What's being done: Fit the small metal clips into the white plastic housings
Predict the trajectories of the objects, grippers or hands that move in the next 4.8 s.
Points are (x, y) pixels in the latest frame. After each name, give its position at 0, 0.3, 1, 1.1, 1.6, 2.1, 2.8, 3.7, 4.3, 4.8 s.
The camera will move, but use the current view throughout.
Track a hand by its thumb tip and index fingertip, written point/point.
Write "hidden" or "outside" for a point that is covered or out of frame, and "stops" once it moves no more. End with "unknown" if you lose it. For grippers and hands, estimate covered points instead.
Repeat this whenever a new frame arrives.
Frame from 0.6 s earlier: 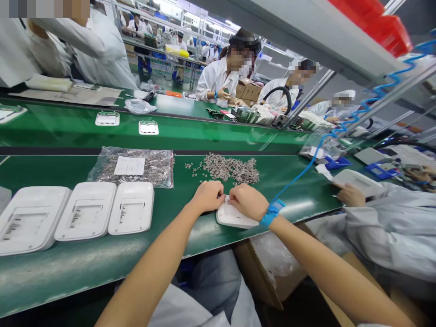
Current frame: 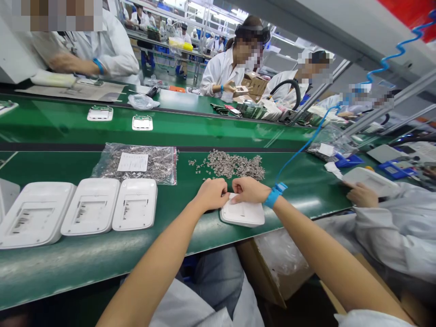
white plastic housing: (243, 211) (237, 210) (239, 210) (240, 209) (199, 217) (170, 205) stops
white plastic housing: hidden hidden (325, 184) (325, 184) (325, 184) (325, 184) (247, 214) (242, 207) (242, 210) (245, 210)
left hand: (227, 194)/(223, 196) (230, 198)/(226, 195) (231, 199)/(226, 197) (232, 199)/(227, 197) (187, 220)/(184, 230) (236, 209)/(236, 207) (243, 206)/(240, 195) (233, 202)/(236, 196) (229, 195)/(232, 197) (228, 197)/(230, 200)
right hand: (234, 202)/(237, 195) (239, 209)/(238, 207) (242, 211)/(235, 207) (245, 210)/(238, 206) (274, 190)/(279, 186) (284, 185)/(309, 185) (224, 179)/(227, 179) (226, 170)/(225, 170) (239, 199)/(238, 203) (239, 199)/(239, 200)

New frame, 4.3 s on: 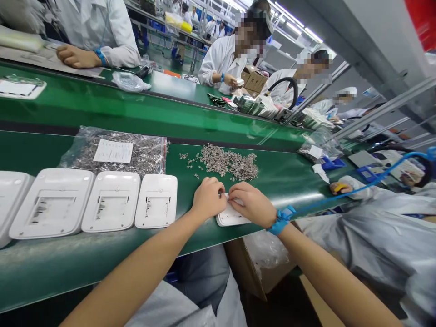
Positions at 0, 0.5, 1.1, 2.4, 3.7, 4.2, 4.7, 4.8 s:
white plastic housing: (234, 211) (237, 212) (236, 209) (207, 220) (143, 210) stops
left hand: (220, 194)/(223, 196) (220, 196)/(222, 198) (225, 198)/(223, 198) (185, 222)/(185, 224) unknown
right hand: (231, 199)/(230, 203) (230, 198)/(230, 199) (237, 209)/(231, 207) (228, 185)/(224, 182) unknown

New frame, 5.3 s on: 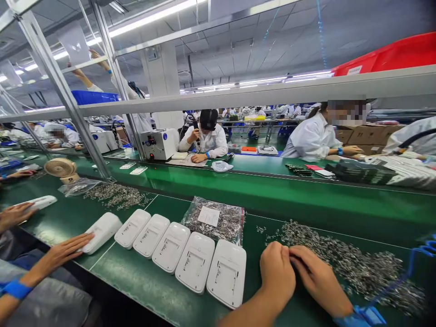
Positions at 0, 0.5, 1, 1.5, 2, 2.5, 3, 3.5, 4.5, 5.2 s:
left hand: (282, 248)/(289, 260) (287, 249)/(293, 252) (286, 247)/(291, 258) (287, 246)/(290, 261) (287, 246)/(289, 261) (292, 254)/(297, 251) (291, 253)/(298, 258) (288, 250)/(294, 258) (288, 258)/(291, 264) (288, 255)/(294, 256)
right hand: (295, 257)/(287, 252) (295, 249)/(291, 253) (297, 251)/(286, 248) (297, 252)/(287, 251) (296, 255)/(288, 252) (299, 249)/(297, 251) (298, 248)/(298, 255) (296, 250)/(296, 252) (291, 251)/(294, 254) (292, 252)/(295, 261)

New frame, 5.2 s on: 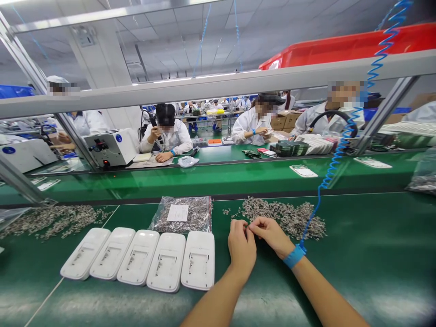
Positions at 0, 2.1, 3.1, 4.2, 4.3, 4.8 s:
left hand: (246, 228)/(250, 227) (276, 256)/(278, 255) (277, 268)/(288, 249) (263, 245)/(273, 244) (264, 246)/(272, 245) (272, 250)/(274, 245)

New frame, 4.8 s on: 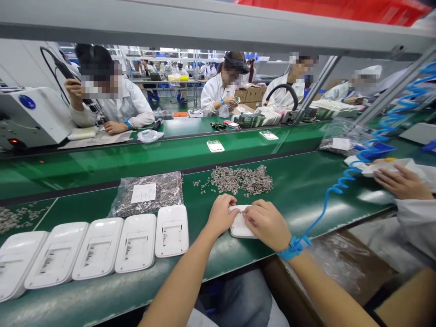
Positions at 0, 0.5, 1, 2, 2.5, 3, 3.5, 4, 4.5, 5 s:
white plastic housing: (245, 222) (245, 222) (248, 223) (228, 234) (204, 236) (162, 240) (158, 237) stops
white plastic housing: hidden hidden hidden hidden hidden hidden (312, 208) (265, 228) (245, 232) (245, 233)
left hand: (236, 210)/(237, 205) (236, 213)/(239, 207) (237, 213)/(238, 209) (211, 247)/(212, 246) (189, 255)/(183, 252) (146, 250)/(133, 247) (226, 199)/(229, 197) (240, 212)/(232, 210) (237, 224)/(230, 215) (234, 205)/(228, 198)
right hand: (247, 213)/(252, 222) (247, 216)/(250, 225) (246, 215)/(250, 224) (276, 213)/(276, 214) unknown

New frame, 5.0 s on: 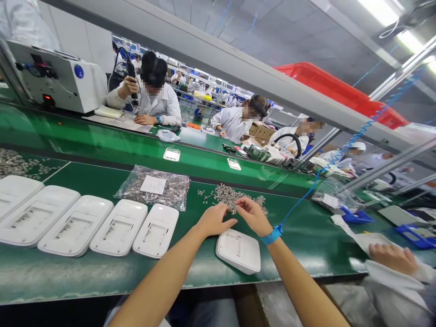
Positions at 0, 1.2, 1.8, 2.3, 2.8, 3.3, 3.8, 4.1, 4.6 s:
left hand: (235, 222)/(230, 214) (229, 232)/(224, 229) (231, 236)/(225, 229) (230, 235)/(226, 229) (232, 236)/(225, 230) (230, 241)/(224, 237) (233, 242)/(227, 238) stops
right hand: (236, 206)/(234, 206) (236, 237)/(236, 237) (239, 248)/(231, 242) (240, 247)/(232, 243) (246, 248)/(239, 245) (245, 252)/(238, 249) stops

